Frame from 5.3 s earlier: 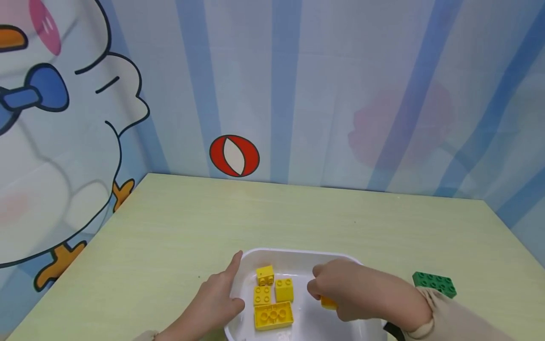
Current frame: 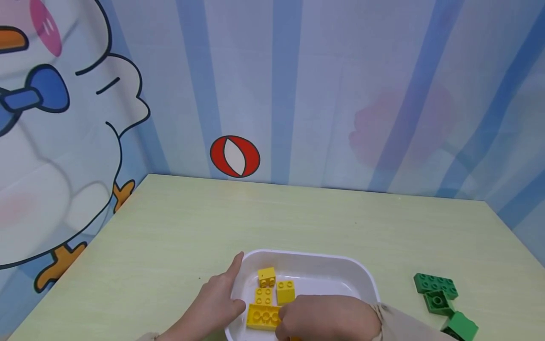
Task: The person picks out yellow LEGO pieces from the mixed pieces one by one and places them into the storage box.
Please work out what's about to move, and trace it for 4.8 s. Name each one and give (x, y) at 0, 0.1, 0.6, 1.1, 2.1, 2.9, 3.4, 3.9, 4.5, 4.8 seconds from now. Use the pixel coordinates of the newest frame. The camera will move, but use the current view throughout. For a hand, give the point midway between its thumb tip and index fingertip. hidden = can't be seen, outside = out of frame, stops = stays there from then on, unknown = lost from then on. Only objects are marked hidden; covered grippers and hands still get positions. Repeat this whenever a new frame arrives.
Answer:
long yellow LEGO brick: hidden (296, 338) (299, 337) (311, 339) stops
left hand: (245, 269) (245, 269) (245, 269) (246, 269) (247, 263) (225, 245) (236, 252) (244, 260) (248, 268) (248, 271)

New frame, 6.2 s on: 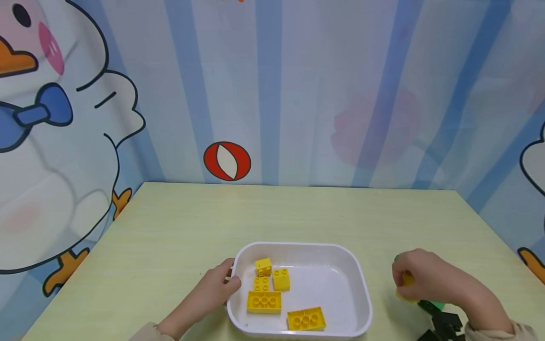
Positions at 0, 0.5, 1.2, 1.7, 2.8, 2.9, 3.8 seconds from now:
small yellow LEGO brick: (408, 285) (395, 271) (370, 262) (348, 257) (297, 288) (295, 289) (293, 291)
right hand: (387, 281) (378, 269) (356, 263) (336, 260) (291, 286) (289, 287) (287, 291)

